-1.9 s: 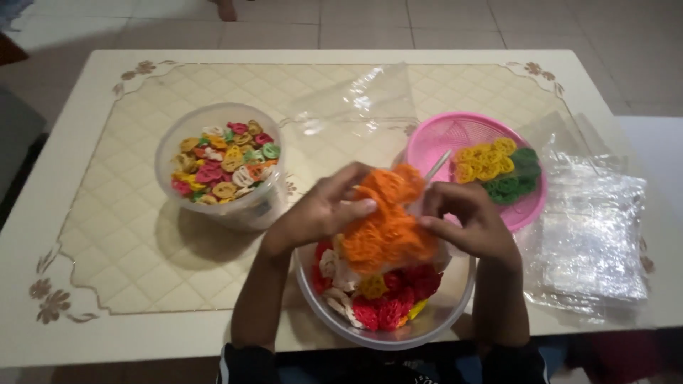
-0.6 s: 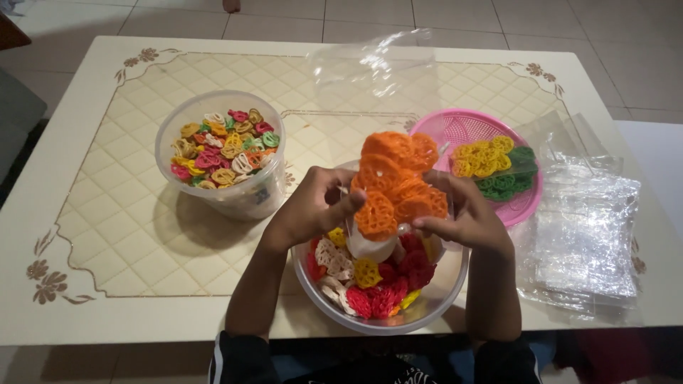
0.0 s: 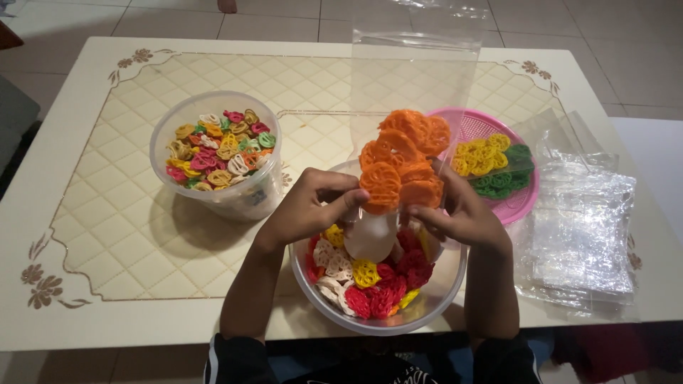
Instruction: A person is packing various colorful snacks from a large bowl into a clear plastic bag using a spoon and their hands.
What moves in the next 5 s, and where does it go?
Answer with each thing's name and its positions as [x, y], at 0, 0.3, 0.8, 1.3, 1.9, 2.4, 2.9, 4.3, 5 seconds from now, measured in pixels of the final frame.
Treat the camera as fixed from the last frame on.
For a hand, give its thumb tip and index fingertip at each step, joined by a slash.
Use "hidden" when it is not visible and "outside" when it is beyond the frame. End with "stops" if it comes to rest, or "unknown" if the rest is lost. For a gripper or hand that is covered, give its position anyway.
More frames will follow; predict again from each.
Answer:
clear plastic bag of orange snacks: [408, 128] [407, 124] [399, 127] [386, 120] [366, 113] [358, 131] [383, 151] [317, 180] [314, 195]
left hand: [370, 191]/[360, 215] [362, 186]/[351, 215] [383, 220]/[372, 209] [376, 212]/[378, 189] [376, 198]/[373, 171] [409, 229]/[383, 224] [401, 234]/[399, 200] [412, 248]/[401, 211] [408, 262]/[406, 223]
right hand: [404, 208]/[407, 153] [409, 222]/[403, 164] [406, 209]/[404, 174] [421, 196]/[424, 213] [403, 195]/[404, 206] [415, 198]/[413, 203] [408, 210]/[412, 201] [406, 227]/[410, 223] [415, 228]/[417, 229]

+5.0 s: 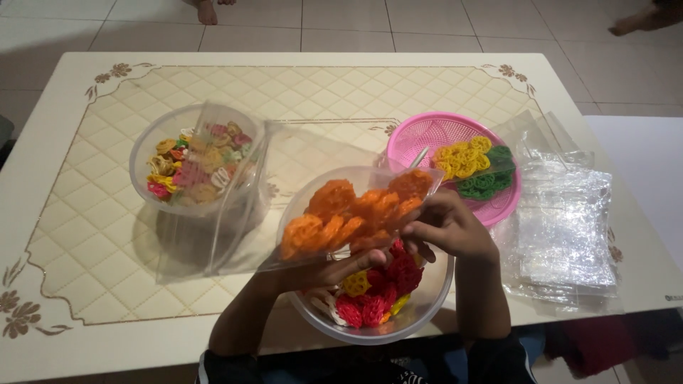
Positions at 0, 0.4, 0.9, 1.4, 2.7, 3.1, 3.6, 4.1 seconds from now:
clear plastic bag of orange snacks: [299, 203] [293, 214] [304, 235] [292, 212] [297, 204] [297, 192] [294, 208] [296, 177]
left hand: [394, 265]/[391, 227] [387, 253]/[378, 212] [383, 250]/[387, 214] [379, 252]/[392, 219] [385, 263]/[393, 231] [386, 266]/[396, 232] [385, 273]/[396, 236] [377, 280]/[390, 240]
right hand: [400, 230]/[402, 232] [390, 220]/[395, 220] [397, 213]/[392, 207] [387, 214]/[390, 208] [410, 199]/[408, 216] [413, 211]/[414, 228] [418, 199]/[413, 225] [450, 208]/[448, 241]

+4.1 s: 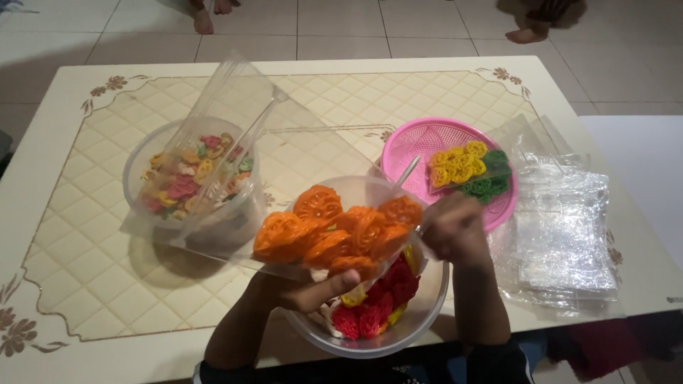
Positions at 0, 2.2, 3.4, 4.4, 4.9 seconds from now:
clear plastic bag of orange snacks: [283, 197] [245, 246] [278, 222] stops
white plastic spoon: [401, 179] [372, 235] [355, 227] [362, 236] [380, 236]
left hand: [367, 303]/[381, 259] [304, 271]/[226, 199] [332, 246]/[284, 167] stops
right hand: [441, 225]/[441, 258] [393, 236]/[373, 220] [362, 234]/[356, 230] [376, 227]/[355, 214] [420, 234]/[391, 229]

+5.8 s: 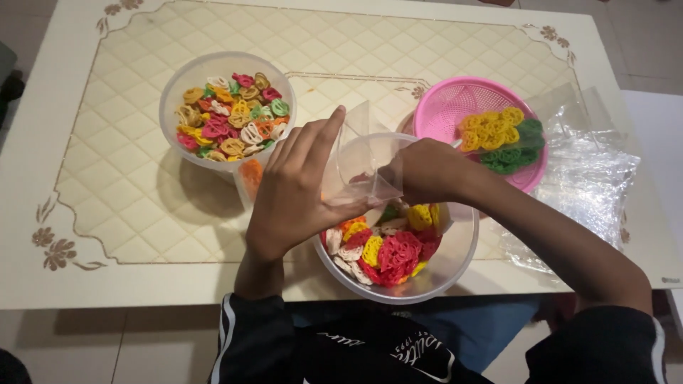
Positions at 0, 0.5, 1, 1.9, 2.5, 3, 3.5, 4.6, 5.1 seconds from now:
white plastic spoon: [393, 192] [403, 184] [488, 118] [445, 170] [422, 198] [399, 177] [395, 173] [492, 104] [479, 102]
orange lattice snack: hidden [362, 207] [417, 111] hidden hidden hidden hidden hidden hidden
orange lattice snack: hidden hidden hidden hidden hidden [382, 214] [356, 220] [423, 109] hidden
left hand: [383, 204]/[344, 109] [381, 201]/[342, 112] [388, 205]/[334, 106] [381, 191]/[321, 100] [378, 197]/[324, 102] stops
right hand: [408, 190]/[403, 188] [418, 178]/[421, 184] [505, 134]/[521, 142] [401, 184]/[386, 183] [466, 187]/[420, 188] [403, 178]/[389, 171] [398, 186]/[408, 187] [510, 99]/[519, 110] [507, 103]/[512, 127]

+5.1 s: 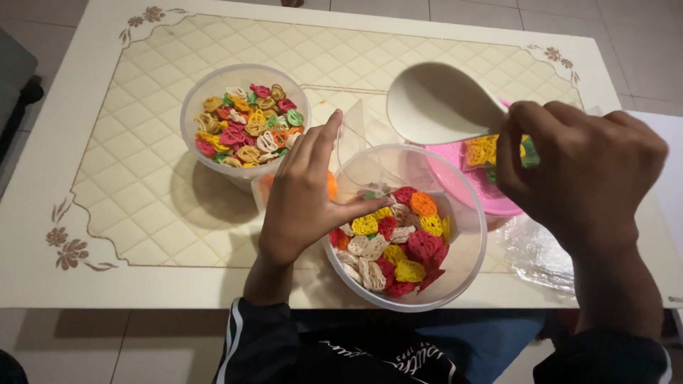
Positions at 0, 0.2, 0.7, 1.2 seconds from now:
white plastic spoon: [486, 115] [469, 148] [418, 172] hidden
right hand: [513, 117]/[517, 139] [493, 144]/[499, 163] [437, 178]/[417, 168] [375, 231]/[356, 200]

